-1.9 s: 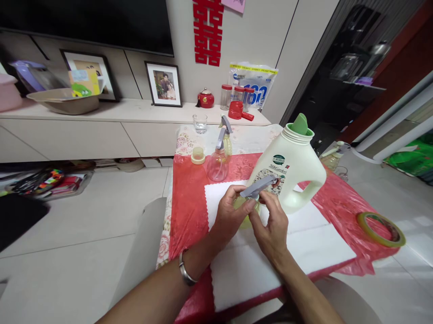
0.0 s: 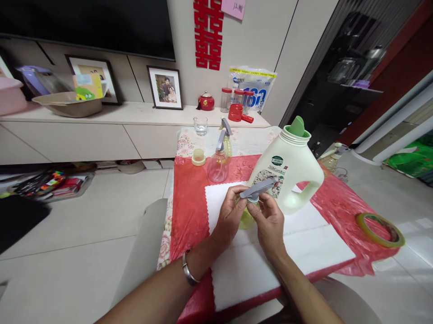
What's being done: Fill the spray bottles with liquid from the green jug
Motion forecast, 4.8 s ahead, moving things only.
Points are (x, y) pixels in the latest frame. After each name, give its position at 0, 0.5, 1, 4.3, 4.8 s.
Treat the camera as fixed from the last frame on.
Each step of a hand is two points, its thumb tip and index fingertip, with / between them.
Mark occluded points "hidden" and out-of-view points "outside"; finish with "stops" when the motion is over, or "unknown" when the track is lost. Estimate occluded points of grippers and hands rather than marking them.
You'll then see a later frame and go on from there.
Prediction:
yellow round spray bottle with grey trigger: (248, 213) (247, 214) (246, 213) (342, 189) (342, 189)
left hand: (247, 197)/(247, 191) (246, 196)/(247, 192) (245, 198)/(246, 190) (234, 197)/(230, 185) (224, 171)/(210, 151)

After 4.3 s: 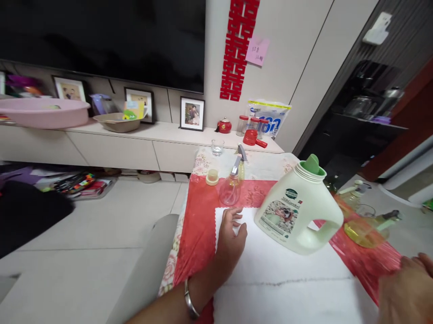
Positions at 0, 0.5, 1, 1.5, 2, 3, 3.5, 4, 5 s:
pink translucent bottle: (230, 192) (230, 189) (234, 197) (243, 238) (243, 243) (248, 245) (249, 246) (248, 249) (244, 248)
grey spray head with pink trigger: (235, 167) (236, 166) (236, 170) (250, 208) (248, 214) (252, 216) (253, 216) (251, 221) (255, 219)
left hand: (244, 224)/(241, 210) (236, 195)/(224, 174) (242, 208)/(229, 186) (249, 248)/(230, 216) (238, 238)/(239, 217) (260, 235)/(257, 220) (256, 230)/(254, 219) (259, 234)/(253, 221) (263, 239)/(257, 227)

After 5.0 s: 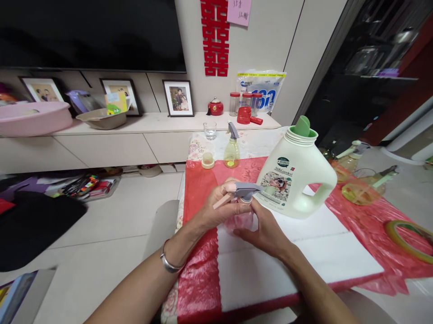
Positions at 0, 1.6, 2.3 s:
pink translucent bottle: (241, 220) (251, 225) (244, 227)
grey spray head with pink trigger: (244, 190) (216, 189) (215, 188)
left hand: (254, 208)/(250, 198) (229, 203)/(228, 193) (255, 246)/(239, 205)
right hand: (237, 228)/(236, 200) (257, 242)/(254, 194) (327, 196)/(340, 175)

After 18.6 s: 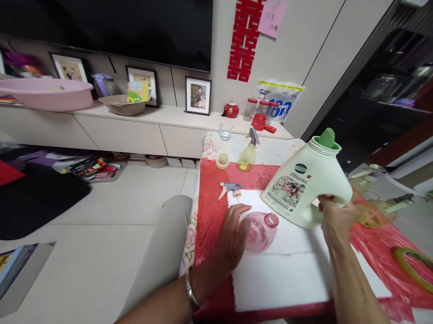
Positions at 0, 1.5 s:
left hand: (245, 220)/(250, 210) (238, 195)/(234, 188)
right hand: (323, 189)/(323, 195) (350, 221)/(353, 209)

